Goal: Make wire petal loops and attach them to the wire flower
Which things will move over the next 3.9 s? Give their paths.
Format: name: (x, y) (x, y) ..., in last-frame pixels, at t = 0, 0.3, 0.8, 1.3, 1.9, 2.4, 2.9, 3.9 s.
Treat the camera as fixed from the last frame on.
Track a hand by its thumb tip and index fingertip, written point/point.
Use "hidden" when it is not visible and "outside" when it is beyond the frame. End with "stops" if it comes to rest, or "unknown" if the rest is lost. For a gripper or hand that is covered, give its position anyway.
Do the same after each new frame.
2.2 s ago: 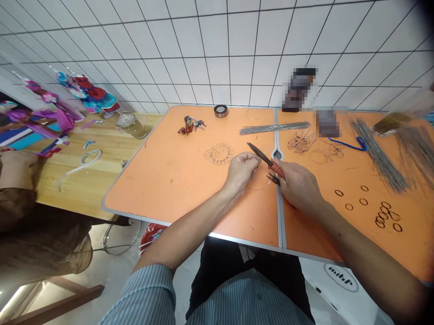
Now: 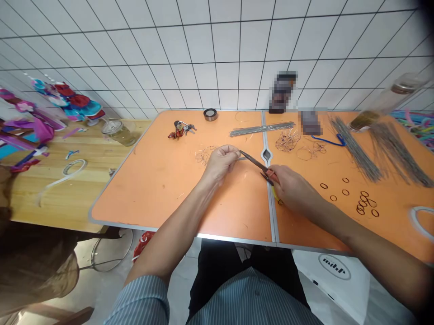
red-handled pliers: (265, 170) (268, 176) (300, 178) (326, 185) hidden hidden hidden hidden
thin curved silver wire: (240, 163) (242, 169) (235, 169) (243, 169) (258, 168) (273, 161) (269, 163) (255, 164)
bunch of short wire pieces: (238, 153) (241, 157) (239, 161) (242, 164) (227, 162) stops
left hand: (242, 154)/(236, 156) (243, 157)/(239, 158) (242, 157)/(238, 157) (248, 162)/(244, 164) (258, 160)/(254, 163) (239, 157)/(238, 149) (208, 147)/(211, 141) (256, 159)/(254, 159)
right hand: (269, 174)/(269, 179) (268, 182)/(267, 189) (309, 184)/(306, 181) (332, 189)/(331, 192) (261, 173)/(262, 170) (277, 160)/(275, 164) (272, 162)/(270, 166) (273, 154)/(273, 157)

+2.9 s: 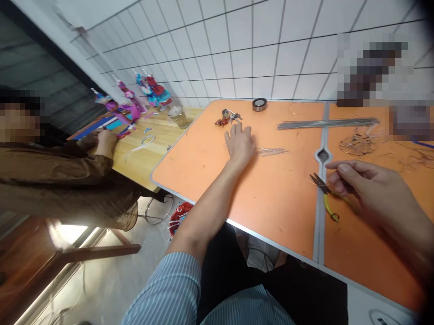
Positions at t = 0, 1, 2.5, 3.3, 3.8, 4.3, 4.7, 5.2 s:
thin curved silver wire: (324, 166) (304, 163) (315, 168) (313, 170) (315, 167) (308, 167) (308, 166) (316, 168)
left hand: (249, 138)/(253, 133) (310, 156)/(305, 157) (319, 165)/(314, 164) (317, 159)/(312, 159) (324, 171)/(317, 170) (320, 160)/(312, 162) (316, 159)/(310, 160) (325, 173)/(318, 172)
right hand: (331, 166)/(324, 170) (336, 155)/(332, 159) (324, 162)/(322, 166) (327, 162)/(324, 165) (321, 164)/(320, 168) (318, 166)/(317, 171) (317, 166)/(318, 171) (315, 170)/(317, 175)

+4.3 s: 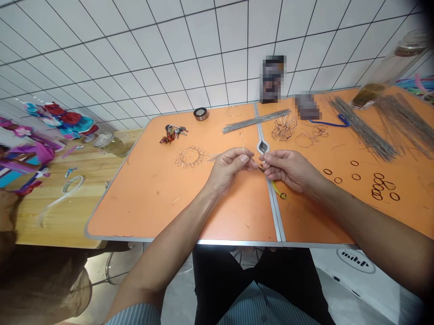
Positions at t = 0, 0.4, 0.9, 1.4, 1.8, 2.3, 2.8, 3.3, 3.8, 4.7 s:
thin curved silver wire: (251, 161) (251, 160) (258, 160) (259, 160) (261, 162) (256, 158) (256, 157) (260, 161) (263, 162) (250, 157)
left hand: (252, 154)/(252, 156) (250, 154)/(250, 155) (260, 164)/(258, 163) (264, 169)/(263, 167) (264, 169)/(264, 165) (255, 157)/(256, 156) (252, 154)/(255, 152) (261, 164)/(260, 161) (266, 167)/(264, 166) (252, 152)/(251, 155)
right hand: (258, 158)/(261, 161) (259, 158)/(262, 161) (259, 161)/(263, 164) (260, 162)/(260, 165) (258, 162)/(260, 165) (258, 163)/(261, 164) (259, 163)/(260, 163) (257, 164)/(261, 164) (257, 167)/(262, 166) (258, 162)/(260, 161)

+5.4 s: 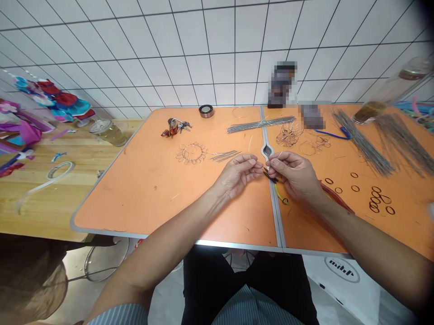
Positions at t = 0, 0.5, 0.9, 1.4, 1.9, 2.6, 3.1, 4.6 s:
thin curved silver wire: (256, 162) (257, 165) (250, 163) (247, 162) (240, 155) stops
left hand: (258, 160)/(255, 160) (260, 164)/(254, 163) (258, 163)/(251, 164) stops
right hand: (270, 161)/(269, 159) (271, 161)/(269, 160) (261, 169)/(259, 170) (257, 176)/(252, 177) (311, 161)/(300, 155) (294, 138)/(297, 141) (290, 139)/(297, 141) (302, 134)/(302, 137)

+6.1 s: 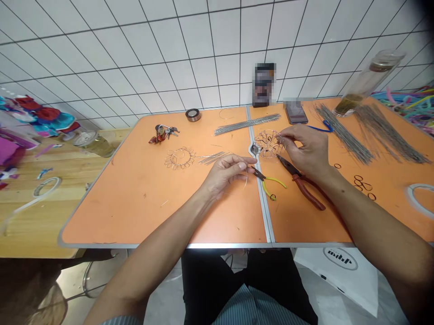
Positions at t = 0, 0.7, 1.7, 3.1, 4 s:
tangled wire flower with dark joints: (269, 144) (268, 145) (268, 152) (259, 161) (254, 156)
left hand: (251, 164)/(244, 168) (249, 163)/(244, 168) (245, 160)/(242, 165) stops
right hand: (280, 137)/(275, 140) (279, 137)/(275, 140) (271, 142)/(274, 145) (265, 153)/(262, 154) (266, 146)/(272, 150)

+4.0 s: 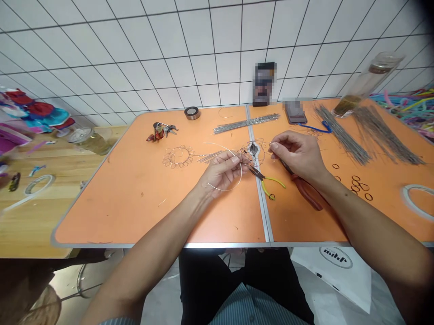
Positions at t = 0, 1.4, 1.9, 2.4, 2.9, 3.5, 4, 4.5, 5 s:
tangled wire flower with dark joints: (254, 155) (250, 153) (252, 153) (250, 151) (253, 155) (257, 155) (265, 148) (268, 143) (263, 152)
left hand: (243, 158)/(238, 161) (241, 156)/(233, 158) (241, 158)/(234, 160) (242, 155)/(234, 158) (244, 158)/(238, 161) (251, 164)/(246, 167) (252, 164)/(249, 169) (239, 152)/(233, 157) (241, 153)/(236, 157)
right hand: (266, 145)/(272, 150) (328, 129)/(329, 131) (325, 145)/(326, 145) (326, 137)/(326, 135) (269, 151)/(270, 151) (264, 154)/(267, 152) (281, 137)/(285, 137) (289, 133)/(297, 131) (287, 143)/(288, 141)

